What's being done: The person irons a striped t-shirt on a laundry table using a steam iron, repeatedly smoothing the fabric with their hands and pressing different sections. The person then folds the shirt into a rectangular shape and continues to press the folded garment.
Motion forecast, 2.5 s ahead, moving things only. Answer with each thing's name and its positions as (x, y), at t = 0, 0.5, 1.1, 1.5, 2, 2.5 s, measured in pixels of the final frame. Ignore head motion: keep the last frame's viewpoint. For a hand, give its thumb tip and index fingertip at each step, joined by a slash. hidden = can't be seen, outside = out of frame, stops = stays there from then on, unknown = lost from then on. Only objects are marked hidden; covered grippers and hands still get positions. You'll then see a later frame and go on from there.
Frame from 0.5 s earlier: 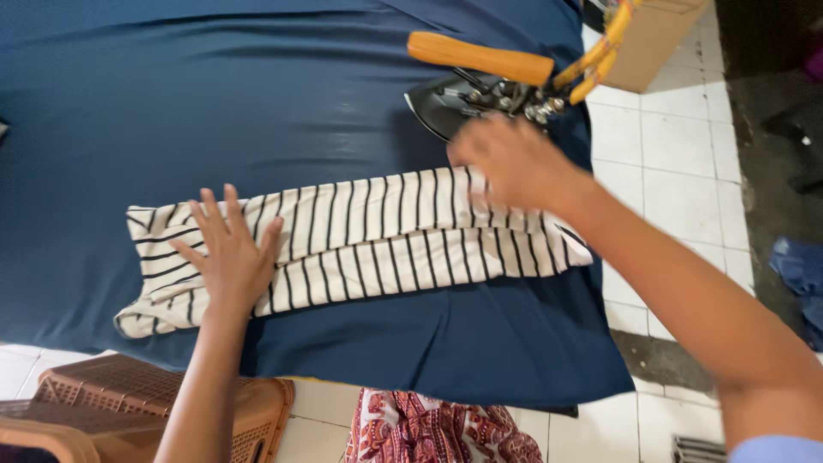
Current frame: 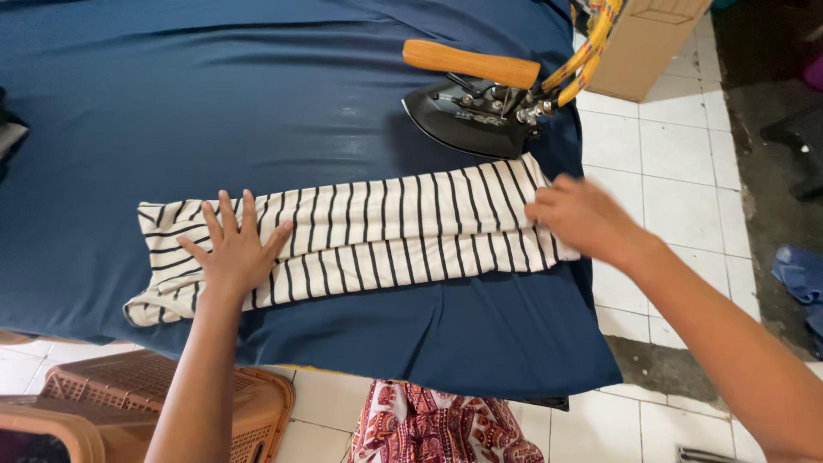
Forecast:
black steam iron with wooden handle: (471, 108) (471, 108) (456, 161) (358, 270) (426, 251) (508, 242)
left hand: (288, 226)/(243, 196) (436, 209)/(431, 164) (253, 264)/(234, 220) (237, 282)/(215, 237) (243, 275)/(220, 232) (240, 274)/(217, 230)
right hand: (546, 218)/(534, 213) (490, 88)/(505, 47) (481, 132)/(486, 106) (362, 245)/(356, 221) (436, 220)/(415, 201) (531, 207)/(534, 194)

